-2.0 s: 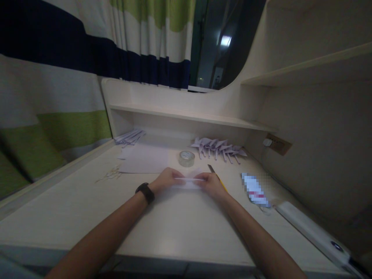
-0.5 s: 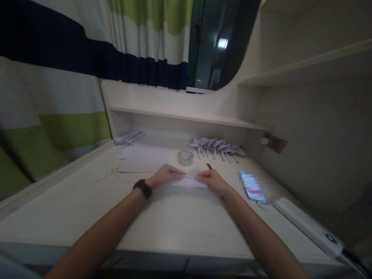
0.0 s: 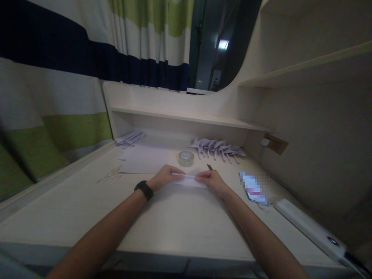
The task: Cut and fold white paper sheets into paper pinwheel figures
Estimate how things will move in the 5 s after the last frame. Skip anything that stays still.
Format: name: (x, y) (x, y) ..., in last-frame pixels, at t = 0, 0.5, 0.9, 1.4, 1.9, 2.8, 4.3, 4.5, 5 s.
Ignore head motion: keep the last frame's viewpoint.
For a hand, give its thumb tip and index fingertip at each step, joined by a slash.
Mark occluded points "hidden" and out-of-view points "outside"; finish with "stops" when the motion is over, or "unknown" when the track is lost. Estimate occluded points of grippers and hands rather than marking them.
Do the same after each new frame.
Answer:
left hand: (184, 177)/(185, 176) (185, 177)/(185, 177) (184, 175)/(184, 177) (184, 175)/(182, 180) (185, 175)/(180, 182) (184, 176)/(184, 173) (184, 175)/(184, 172) (185, 175)/(187, 172) (186, 179)/(187, 176)
right hand: (196, 179)/(195, 178) (195, 179)/(195, 178) (197, 177)/(196, 180) (199, 177)/(199, 184) (198, 179)/(196, 180) (199, 179)/(197, 175) (198, 176)/(197, 174) (198, 177)/(197, 174) (196, 177)/(194, 177)

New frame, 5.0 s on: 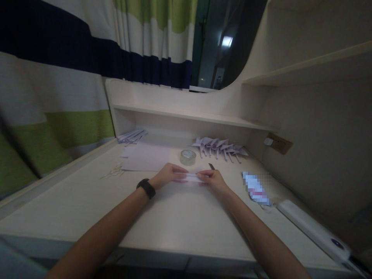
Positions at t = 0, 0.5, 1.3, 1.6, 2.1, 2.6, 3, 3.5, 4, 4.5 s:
left hand: (188, 177)/(189, 174) (188, 177)/(189, 175) (187, 177)/(190, 174) (188, 177)/(190, 174) (188, 177)/(191, 176) (188, 176)/(189, 180) (189, 175)/(188, 179) (189, 176)/(186, 183) (188, 176)/(190, 175) (188, 178)/(188, 174)

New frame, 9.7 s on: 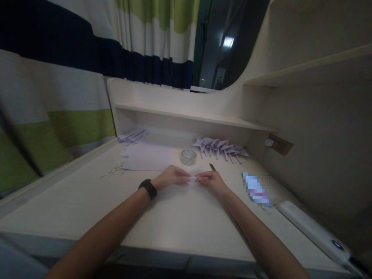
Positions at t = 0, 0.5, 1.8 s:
left hand: (190, 180)/(191, 178) (189, 180)/(189, 182) (187, 182)/(186, 184)

